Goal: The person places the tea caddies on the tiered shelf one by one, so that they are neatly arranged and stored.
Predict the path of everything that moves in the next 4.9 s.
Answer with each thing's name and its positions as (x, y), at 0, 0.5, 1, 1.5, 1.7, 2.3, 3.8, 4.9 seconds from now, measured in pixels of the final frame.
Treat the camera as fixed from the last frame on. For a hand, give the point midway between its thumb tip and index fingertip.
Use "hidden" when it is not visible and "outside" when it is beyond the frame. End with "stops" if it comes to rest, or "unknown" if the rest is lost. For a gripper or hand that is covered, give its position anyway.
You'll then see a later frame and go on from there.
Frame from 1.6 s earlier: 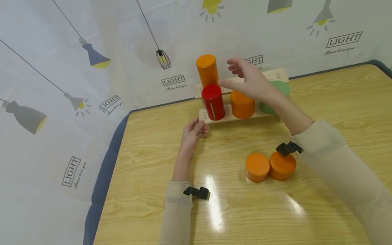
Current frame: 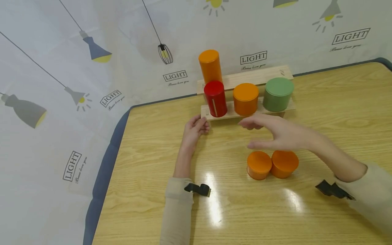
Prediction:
small orange tea caddy: (259, 165) (259, 165) (259, 165) (258, 164) (256, 158) (257, 128) (245, 65) (242, 69)
right hand: (242, 134) (250, 152) (253, 162) (252, 159) (251, 153) (254, 126) (241, 66) (237, 67)

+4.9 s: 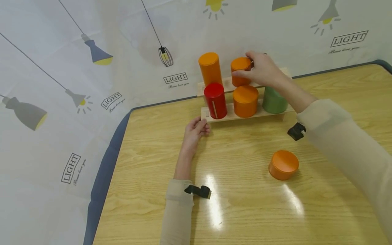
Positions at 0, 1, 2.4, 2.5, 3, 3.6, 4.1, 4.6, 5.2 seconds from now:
wide orange tea caddy: (284, 165) (284, 165) (284, 165) (284, 165) (284, 165) (283, 163) (282, 145) (280, 116) (283, 78)
right hand: (237, 69) (251, 79) (272, 146) (273, 150) (279, 160) (277, 158) (278, 141) (279, 114) (281, 75)

